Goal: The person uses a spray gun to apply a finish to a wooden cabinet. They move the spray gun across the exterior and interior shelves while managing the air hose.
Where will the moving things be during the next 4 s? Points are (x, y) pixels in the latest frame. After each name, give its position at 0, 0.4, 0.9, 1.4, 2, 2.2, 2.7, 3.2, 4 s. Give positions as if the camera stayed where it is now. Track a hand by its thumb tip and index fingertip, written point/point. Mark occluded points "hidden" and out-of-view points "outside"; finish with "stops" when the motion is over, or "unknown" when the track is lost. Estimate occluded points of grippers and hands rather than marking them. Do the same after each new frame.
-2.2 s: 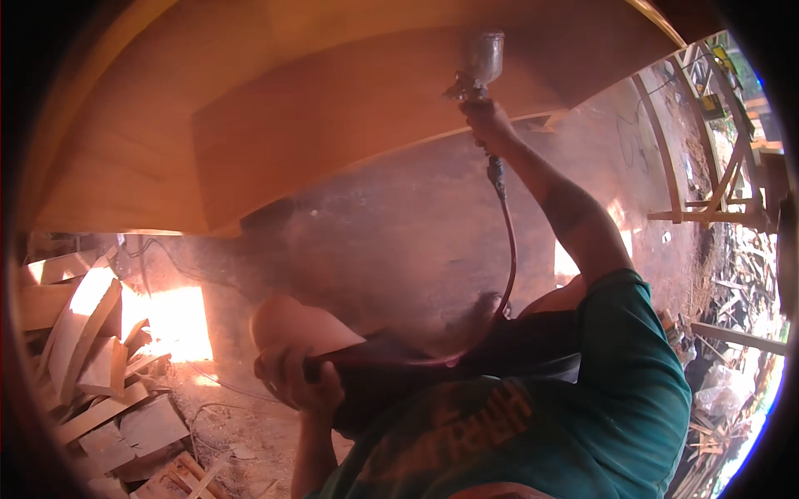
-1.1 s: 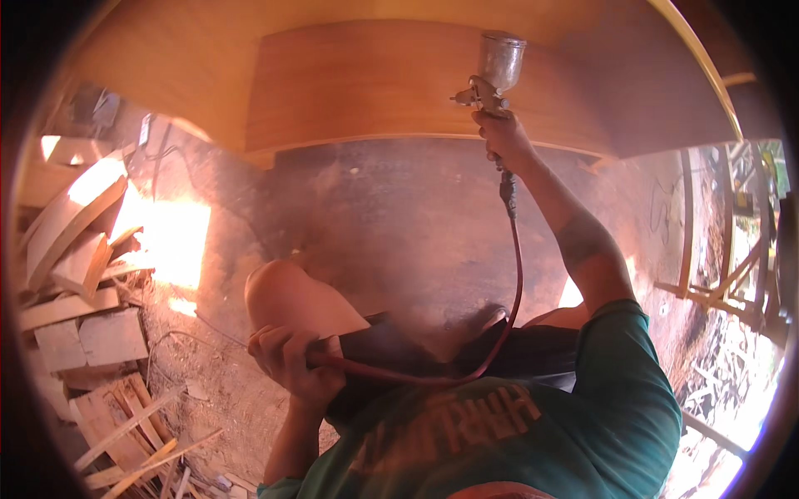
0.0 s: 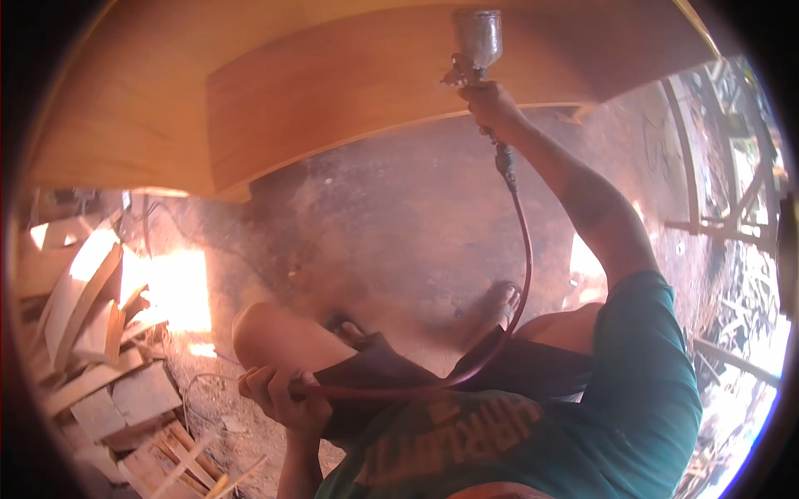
metal spray gun with paint cup: (472, 67) (605, 82) (560, 80) (324, 104) (372, 103) (473, 84) (599, 93) (550, 91) (246, 175)
red air hose: (493, 352) (559, 293) (539, 318) (412, 373) (428, 378) (480, 363) (558, 294) (537, 327) (384, 392)
left hand: (302, 373)/(291, 368) (381, 342)/(369, 331) (349, 321)/(332, 327) (261, 332)/(249, 331) (266, 326)/(255, 325) (298, 304)/(288, 307) (392, 311)/(379, 311) (342, 308)/(333, 306) (240, 337)/(234, 337)
right hand: (459, 93)/(467, 102) (585, 89)/(587, 89) (550, 100)/(549, 108) (320, 135)/(333, 139) (366, 138)/(376, 145) (463, 113)/(473, 127) (584, 101)/(586, 111) (542, 111)/(548, 121) (249, 198)/(263, 191)

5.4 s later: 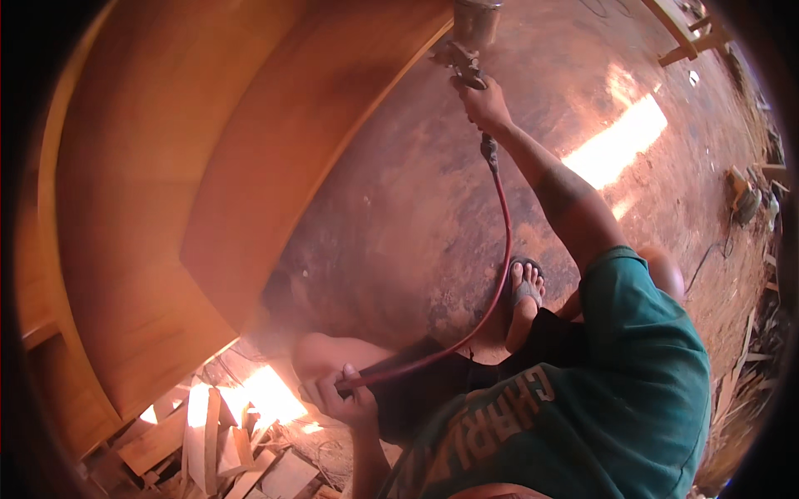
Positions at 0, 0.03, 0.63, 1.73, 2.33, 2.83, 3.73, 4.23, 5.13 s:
metal spray gun with paint cup: (467, 59) (472, 55) (471, 45) (285, 314) (295, 333) (309, 298) (289, 291) (340, 293) (521, 30)
red air hose: (477, 328) (478, 326) (483, 303) (335, 436) (349, 429) (390, 402) (401, 395) (404, 386) (503, 285)
left hand: (347, 365)/(341, 373) (348, 365)/(343, 374) (350, 372)/(346, 381) (333, 450)/(327, 458) (346, 452)/(341, 459) (352, 444)/(349, 453) (352, 445)/(349, 453) (344, 426)/(340, 432) (363, 374)/(356, 378)
right hand: (453, 82)/(458, 87) (459, 75)/(463, 81) (461, 69)/(465, 69) (301, 333)/(304, 327) (314, 349)/(318, 343) (317, 314)/(322, 320) (293, 300)/(299, 310) (345, 317)/(345, 313) (508, 40)/(510, 37)

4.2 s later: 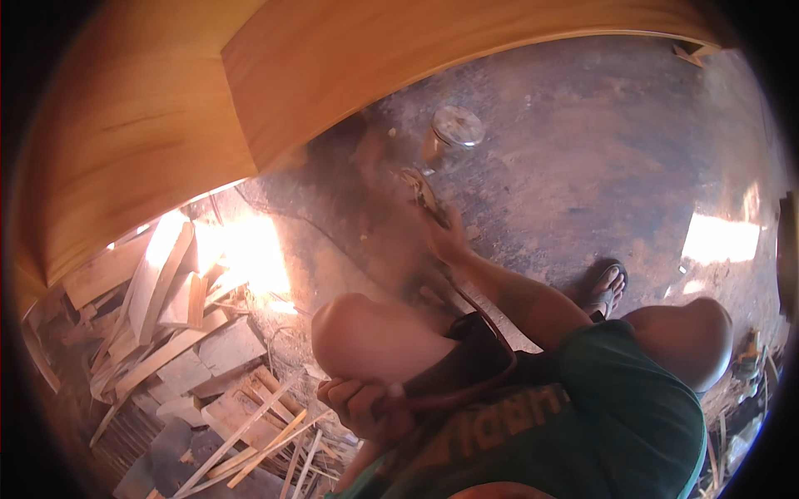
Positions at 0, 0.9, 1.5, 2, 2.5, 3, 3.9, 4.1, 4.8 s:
metal spray gun with paint cup: (427, 178) (756, 120) (738, 110) (710, 87) (704, 99) (733, 131) hidden hidden hidden
red air hose: (509, 364) (648, 307) (662, 272) (660, 302) (646, 293) (668, 279) (708, 185) (732, 141) (622, 293)
left hand: (394, 381)/(383, 387) (497, 343)/(488, 347) (532, 313)/(550, 300) (554, 308)/(577, 295) (568, 318)/(582, 303) (572, 278)/(581, 267) (398, 266)/(379, 208) (341, 295)/(332, 282) (353, 259)/(345, 248)
right hand: (419, 209)/(417, 204) (748, 115)/(744, 110) (727, 110)/(727, 106) (698, 109)/(703, 109) (695, 120)/(703, 119) (719, 135)/(718, 129) unknown

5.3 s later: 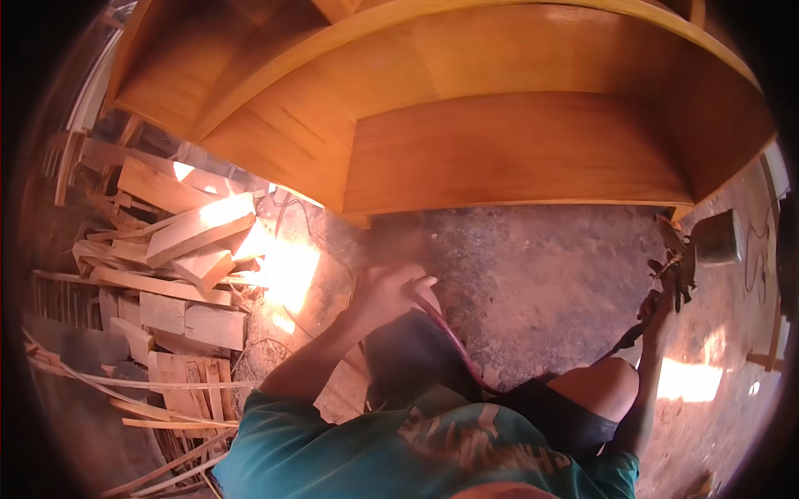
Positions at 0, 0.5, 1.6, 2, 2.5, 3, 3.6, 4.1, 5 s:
metal spray gun with paint cup: (682, 257) (731, 231) hidden hidden hidden hidden hidden hidden hidden
red air hose: (474, 372) (479, 369) (252, 439) (219, 393) (212, 345) outside outside (596, 498) outside
left hand: (431, 279)/(424, 274) (341, 290)/(341, 288) (186, 354)/(184, 363) (184, 355)/(188, 367) (203, 337)/(211, 346) (222, 329)/(227, 329) (484, 491)/(471, 462) (542, 459)/(522, 446) outside
right hand: (673, 274)/(657, 264) (720, 256)/(689, 239) unknown

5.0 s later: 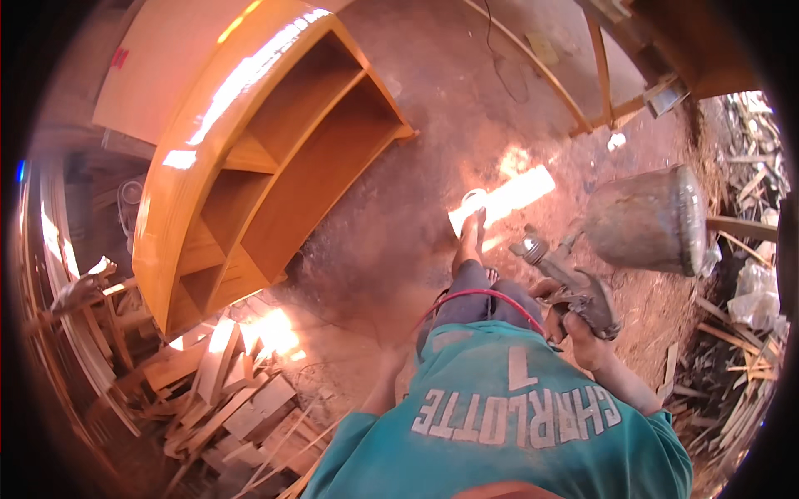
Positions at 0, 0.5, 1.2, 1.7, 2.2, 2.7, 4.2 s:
metal spray gun with paint cup: (577, 272) (365, 325) (268, 362) (283, 371) (284, 377) (278, 288) outside
red air hose: (481, 292) (439, 288) (329, 275) (342, 264) (336, 282) (386, 240) (454, 115)
left hand: (409, 348)/(402, 343) (382, 369)/(384, 337) (278, 358)/(284, 344) (285, 368)/(291, 353) (284, 374)/(289, 358) (294, 290)/(305, 278) (448, 173)/(436, 180)
right hand: (571, 315)/(546, 287) (380, 360)/(367, 335) (389, 23)/(384, 40) (344, 4)/(342, 27) outside/(384, 5) (366, 209)/(369, 193) outside/(419, 7)

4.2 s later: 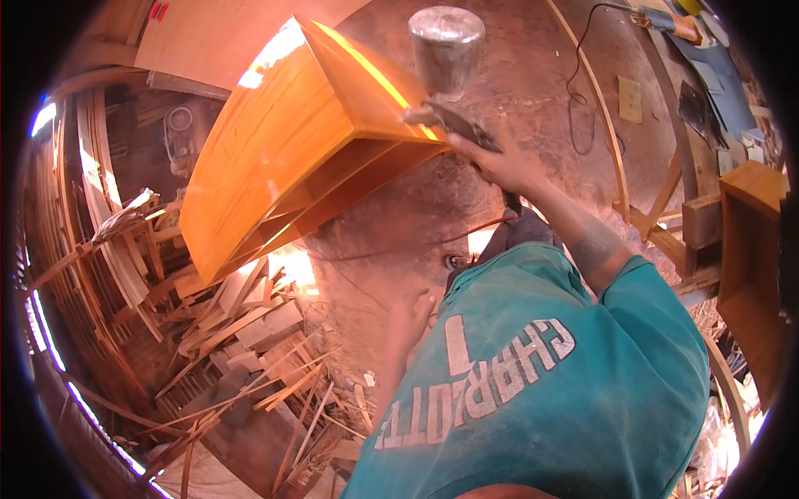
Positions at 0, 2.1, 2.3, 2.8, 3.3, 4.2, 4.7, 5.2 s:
metal spray gun with paint cup: (449, 115) (242, 345) (236, 337) (214, 342) (212, 343) (166, 251) (148, 203) (138, 167)
red air hose: (468, 232) (381, 337) (366, 354) (333, 353) (321, 351) (222, 243) (182, 182) (167, 169)
left hand: (431, 298)/(426, 290) (377, 378)/(369, 378) (361, 386)/(356, 387) (314, 383)/(316, 381) (310, 369)/(314, 368) (206, 268)/(209, 273) (174, 192)/(177, 192) (156, 155)/(155, 149)
right hand: (457, 130)/(462, 140) (250, 352)/(247, 354) (243, 345)/(240, 347) (221, 352)/(221, 349) (216, 350)/(212, 345) (170, 261)/(166, 248) (150, 215)/(148, 205) (138, 178)/(140, 170)

